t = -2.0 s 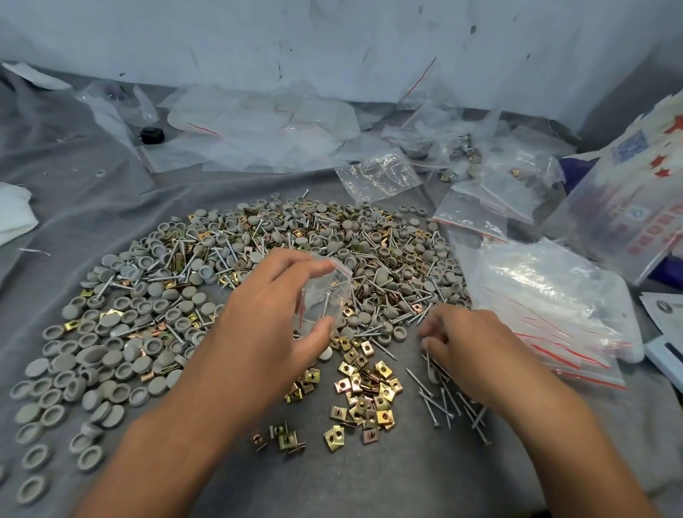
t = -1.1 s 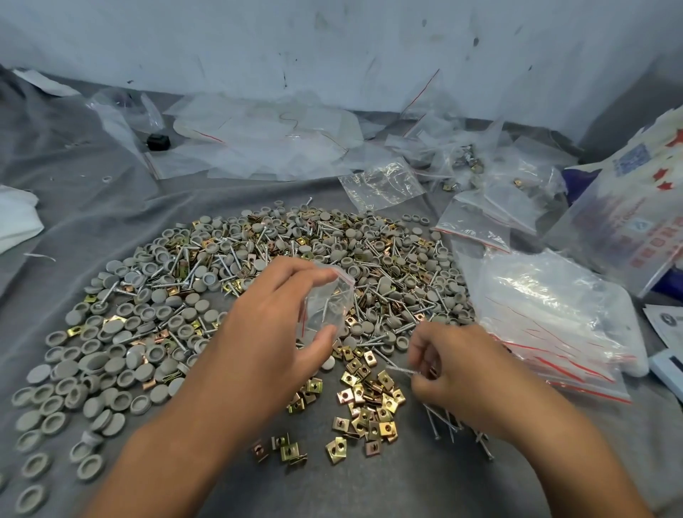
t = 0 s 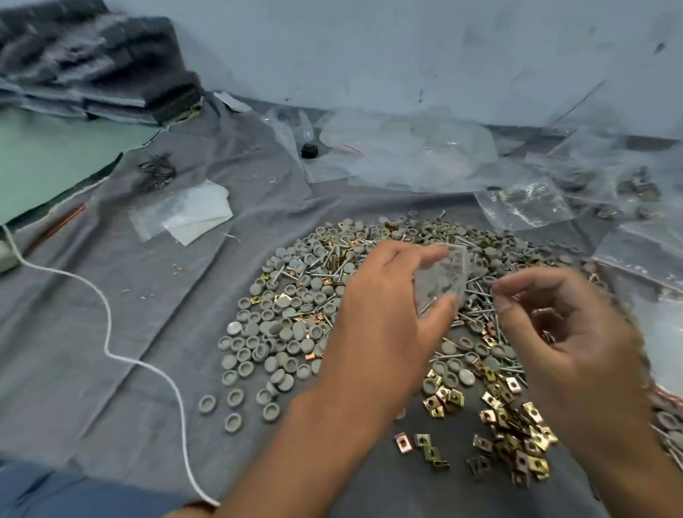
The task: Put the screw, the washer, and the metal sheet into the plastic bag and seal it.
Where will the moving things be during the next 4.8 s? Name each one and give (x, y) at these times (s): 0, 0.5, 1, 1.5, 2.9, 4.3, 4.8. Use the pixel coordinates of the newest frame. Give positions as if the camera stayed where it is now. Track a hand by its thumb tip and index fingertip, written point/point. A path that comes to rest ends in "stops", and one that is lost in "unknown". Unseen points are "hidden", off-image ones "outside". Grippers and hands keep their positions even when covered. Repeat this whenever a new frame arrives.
small clear zip bag: (441, 280) (236, 222) (235, 247) (260, 265) (255, 253) (254, 265) (260, 262)
round grey plastic washer: hidden hidden (267, 350) (245, 231) hidden hidden hidden
round grey plastic washer: hidden hidden hidden hidden hidden (260, 367) (276, 272)
left hand: (459, 294)/(455, 238) (253, 234)/(244, 186) (235, 265)/(241, 210) (280, 283)/(272, 234) (269, 273)/(263, 221) (259, 282)/(257, 231) (277, 286)/(271, 232)
right hand: (495, 300)/(499, 292) (372, 351)/(360, 345) (271, 376)/(246, 329) (241, 244)/(246, 216) (298, 339)/(289, 334) (254, 376)/(241, 330) (272, 284)/(272, 282)

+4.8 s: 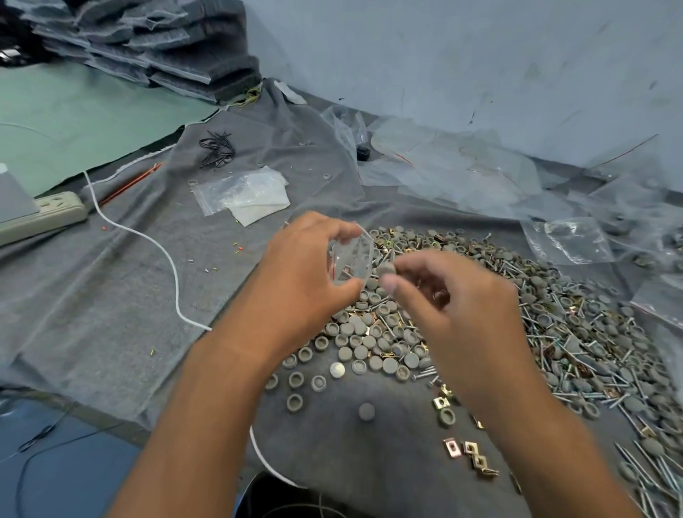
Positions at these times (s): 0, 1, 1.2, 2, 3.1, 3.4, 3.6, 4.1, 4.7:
small clear zip bag: (351, 257) (511, 325) (534, 332) (542, 338) (552, 335) (554, 338) (555, 333) (558, 337) (557, 344)
left hand: (364, 283)/(365, 231) (526, 294)/(520, 257) (563, 309)/(538, 255) (580, 309)/(551, 264) (557, 309)/(540, 272) (554, 304)/(537, 284) (546, 301)/(533, 277) (567, 305)/(559, 276) (570, 314)/(567, 288)
right hand: (380, 281)/(380, 280) (562, 268)/(561, 251) (585, 292)/(592, 282) (572, 307)/(587, 275) (584, 311)/(616, 271) (574, 310)/(609, 278) (602, 310)/(635, 275) (599, 313)/(630, 285) (575, 317)/(610, 290)

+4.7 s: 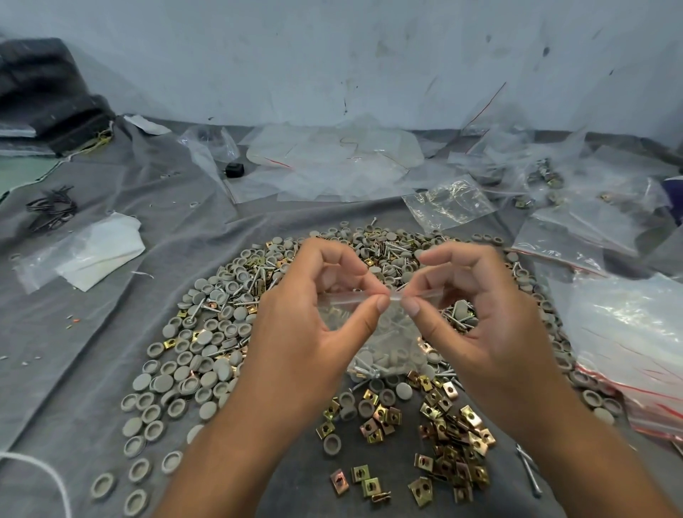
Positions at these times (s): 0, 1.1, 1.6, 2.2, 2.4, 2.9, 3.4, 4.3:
small clear zip bag: (384, 336) (385, 335) (406, 301) hidden hidden hidden hidden hidden
small clear zip bag: hidden hidden hidden hidden hidden (674, 338) (353, 266) (360, 264)
left hand: (392, 297)/(370, 273) (384, 293)/(334, 268) (377, 289)/(340, 246) (349, 269)/(338, 240) (356, 272)/(346, 244) (382, 287)/(378, 263) (381, 289)/(374, 308) (322, 295)/(337, 270)
right hand: (403, 297)/(423, 259) (402, 300)/(427, 252) (429, 256)/(427, 230) (604, 184)/(596, 182) (605, 277)/(602, 269) (673, 283)/(670, 302) (372, 301)/(372, 276) (394, 367)/(348, 341)

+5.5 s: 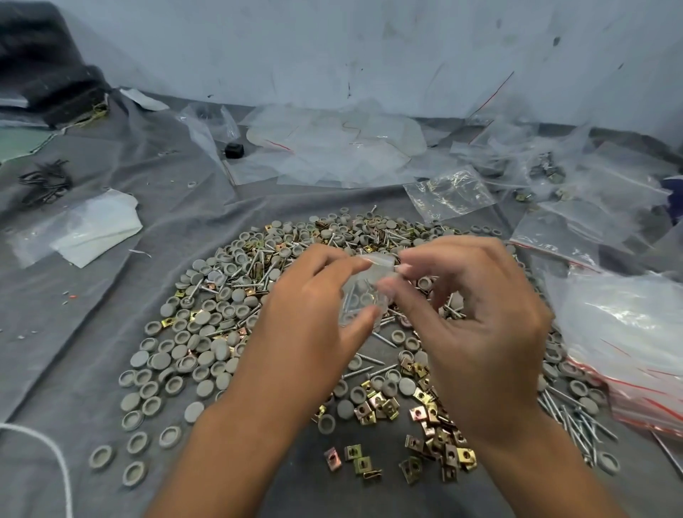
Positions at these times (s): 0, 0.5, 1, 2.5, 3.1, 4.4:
small clear zip bag: (365, 286) (306, 229) (348, 284) (347, 280) (349, 293) (354, 290)
round grey plastic washer: hidden hidden hidden (342, 393) (354, 281) hidden
left hand: (378, 309)/(368, 263) (315, 261)/(298, 217) (354, 311)/(356, 265) (352, 304)/(350, 254) (369, 308)/(364, 259) (363, 315)/(359, 261)
right hand: (388, 276)/(405, 256) (390, 379)/(386, 360) (392, 376)/(374, 368) (334, 390)/(334, 386) (358, 296)/(359, 278) (362, 346)/(369, 337)

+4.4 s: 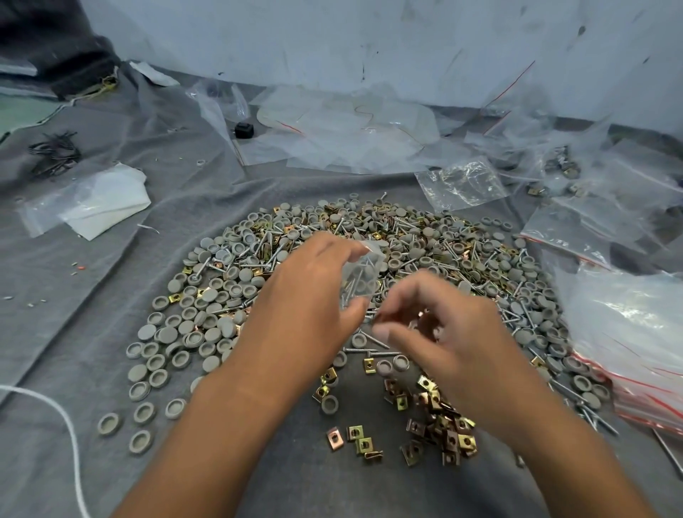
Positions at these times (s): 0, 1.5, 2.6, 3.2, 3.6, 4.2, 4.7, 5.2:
square brass metal clip: (364, 445) (375, 413) hidden hidden hidden hidden hidden hidden
square brass metal clip: (355, 433) (355, 433) (355, 433) (359, 388) hidden hidden hidden hidden
left hand: (371, 299)/(369, 245) (367, 296)/(367, 246) (375, 298)/(371, 244) (366, 289)/(363, 238) stops
right hand: (371, 328)/(378, 320) (363, 411)/(371, 403) (378, 277)/(385, 272) (351, 390)/(343, 377) (349, 380)/(352, 345) (388, 338)/(375, 330) (369, 367)/(365, 355) (339, 371)/(337, 360)

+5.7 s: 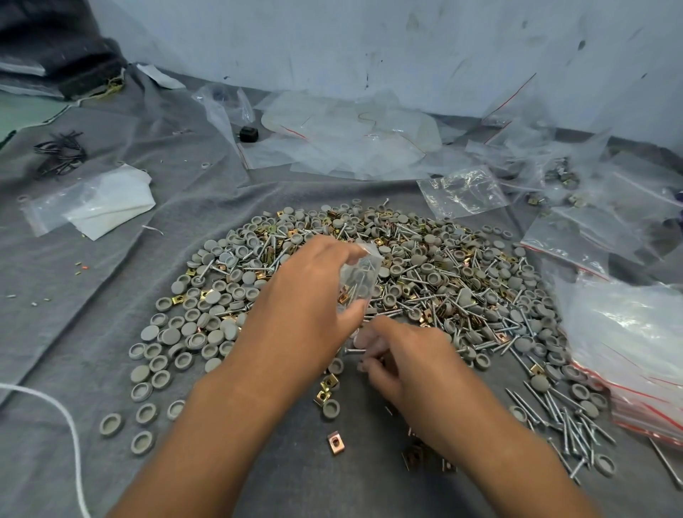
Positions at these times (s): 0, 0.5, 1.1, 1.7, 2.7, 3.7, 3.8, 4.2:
small clear zip bag: (360, 274) (364, 283) (363, 275) (325, 210) (378, 280) (328, 247) (331, 251) (361, 269)
round grey plastic washer: (363, 365) (378, 264) hidden hidden hidden hidden hidden hidden
long silver screw: hidden hidden hidden (377, 340) (416, 265) hidden hidden hidden
long silver screw: hidden hidden hidden hidden hidden (355, 350) (356, 349) (372, 274)
left hand: (370, 298)/(368, 247) (382, 302)/(379, 250) (377, 299)/(375, 243) (295, 213)/(293, 182) (397, 301)/(392, 248) (344, 270)/(333, 221) (346, 274)/(335, 224) (373, 293)/(367, 238)
right hand: (365, 352)/(360, 341) (378, 274)/(392, 264) (372, 347)/(370, 331) (380, 341)/(381, 332) (402, 272)/(422, 235) (367, 334)/(361, 332) (372, 342)/(363, 342) (391, 282)/(389, 281)

